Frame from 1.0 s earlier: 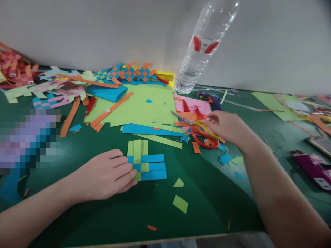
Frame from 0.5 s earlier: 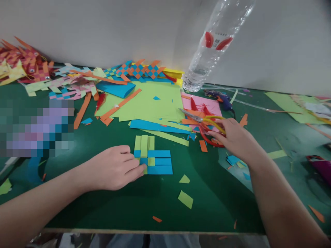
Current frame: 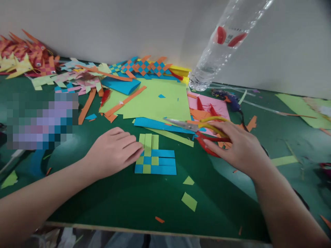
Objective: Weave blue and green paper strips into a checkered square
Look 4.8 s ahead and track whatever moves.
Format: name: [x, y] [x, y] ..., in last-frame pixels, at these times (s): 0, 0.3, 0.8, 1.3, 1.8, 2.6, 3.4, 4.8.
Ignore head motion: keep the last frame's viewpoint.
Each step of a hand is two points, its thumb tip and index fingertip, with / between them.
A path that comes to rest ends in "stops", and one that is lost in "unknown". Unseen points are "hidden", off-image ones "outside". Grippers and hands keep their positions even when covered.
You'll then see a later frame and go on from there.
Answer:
scissors with yellow and red handles: [198, 128] [189, 140] [189, 142] [187, 143] [187, 144] [187, 144] [186, 144] [182, 152]
left hand: [143, 147]/[138, 148] [140, 140]/[140, 139] [142, 144]/[142, 139] [144, 146]/[143, 139] [145, 149]/[144, 141] [148, 154]/[150, 141] [148, 154]/[151, 141] [149, 162]/[150, 141]
right hand: [205, 138]/[205, 126] [198, 146]/[195, 135] [197, 149]/[193, 139] [196, 150]/[193, 139] [195, 150]/[192, 140] [193, 151]/[191, 141] [193, 151]/[191, 139] [192, 158]/[187, 144]

